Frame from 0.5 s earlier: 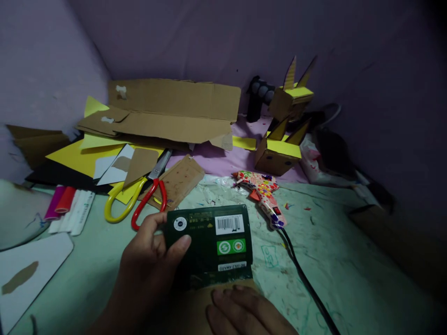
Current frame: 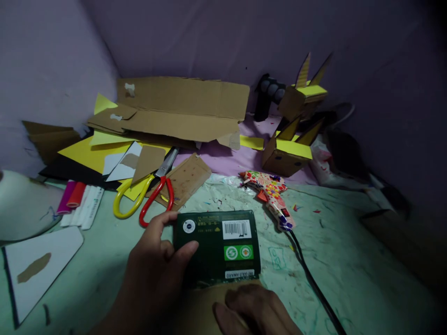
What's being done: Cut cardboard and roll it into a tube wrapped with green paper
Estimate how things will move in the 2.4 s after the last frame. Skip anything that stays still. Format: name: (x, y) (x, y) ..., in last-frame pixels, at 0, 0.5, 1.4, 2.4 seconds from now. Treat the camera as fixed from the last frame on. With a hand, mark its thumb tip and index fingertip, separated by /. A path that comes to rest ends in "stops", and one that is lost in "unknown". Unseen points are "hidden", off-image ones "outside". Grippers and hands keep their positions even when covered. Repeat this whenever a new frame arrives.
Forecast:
green cardboard piece with barcode: (217, 247) (218, 254) (216, 258) (225, 272)
curled green and brown cardboard sheet: (206, 300) (223, 293) (219, 299) hidden
left hand: (192, 238)/(178, 218) (189, 244)/(174, 222) (190, 210)/(182, 245) (187, 246)/(199, 274)

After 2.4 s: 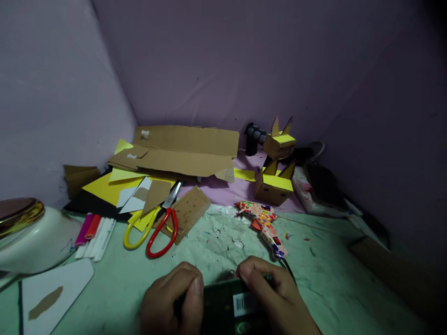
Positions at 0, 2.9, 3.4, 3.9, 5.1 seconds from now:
green cardboard piece with barcode: (227, 307) (203, 266) (203, 266) hidden (145, 206)
curled green and brown cardboard sheet: hidden hidden (225, 312) (219, 330) (253, 288)

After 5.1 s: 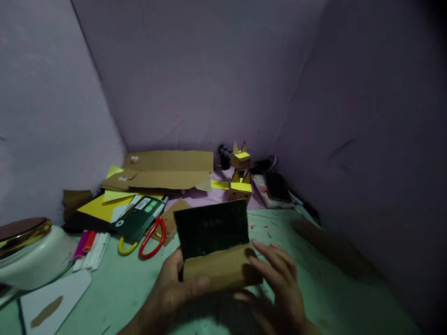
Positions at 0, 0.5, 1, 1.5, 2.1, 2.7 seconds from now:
curled green and brown cardboard sheet: (215, 249) (223, 250) (211, 264) (198, 252) (227, 245) (228, 252)
left hand: (210, 278)/(209, 249) (210, 273)/(203, 235) unknown
right hand: (241, 280)/(248, 259) (246, 283)/(241, 236) (237, 276)/(213, 262) (214, 271)/(197, 273) (238, 260)/(238, 237) (239, 264)/(240, 238)

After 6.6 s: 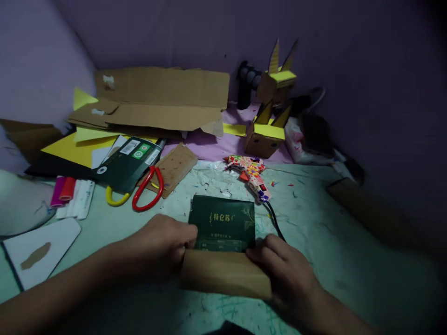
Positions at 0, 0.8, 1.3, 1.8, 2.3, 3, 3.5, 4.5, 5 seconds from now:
curled green and brown cardboard sheet: (223, 249) (224, 229) (229, 231) (233, 233) (229, 224) (235, 229) (243, 210) (216, 214) (256, 209)
right hand: (261, 264)/(249, 261) outside/(263, 188) (249, 277)/(257, 220) (249, 249)/(259, 223) (244, 228)/(250, 212) (264, 213)/(235, 222) (280, 213)/(264, 200) (267, 238)/(259, 195) (276, 215)/(270, 217)

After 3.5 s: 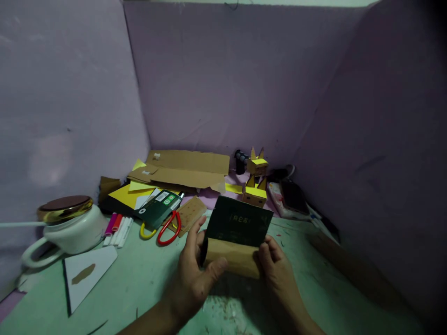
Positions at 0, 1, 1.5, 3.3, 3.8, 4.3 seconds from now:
curled green and brown cardboard sheet: (236, 238) (221, 242) (247, 244) (254, 235) (265, 228) (277, 230)
red and yellow scissors: (165, 226) (165, 226) (165, 226) (151, 220) (170, 233) (206, 262)
left hand: (225, 257)/(205, 221) (213, 239)/(203, 265) (195, 228)/(196, 224) (152, 220)/(147, 216) (188, 224)/(185, 216) (199, 268)/(212, 245)
right hand: (257, 241)/(252, 238) (250, 257)/(249, 234) (259, 247)/(258, 252) (266, 240)/(266, 247) (275, 238)/(278, 244) (285, 242)/(287, 243)

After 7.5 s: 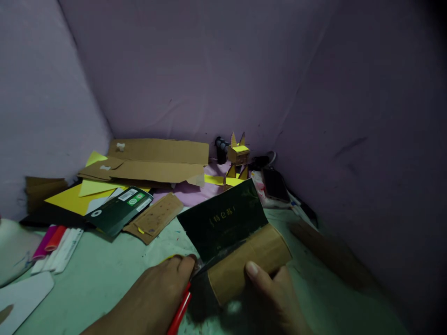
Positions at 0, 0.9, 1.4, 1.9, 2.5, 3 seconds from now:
curled green and brown cardboard sheet: (234, 244) (232, 248) (228, 250) (214, 253) (218, 262) (216, 261)
red and yellow scissors: (187, 287) (185, 291) (184, 293) (174, 296) (176, 298) (176, 314)
right hand: (249, 259)/(244, 238) (250, 271)/(239, 258) (251, 271)/(240, 239) (256, 249)/(251, 233) (249, 254)/(244, 254) (243, 255)/(242, 254)

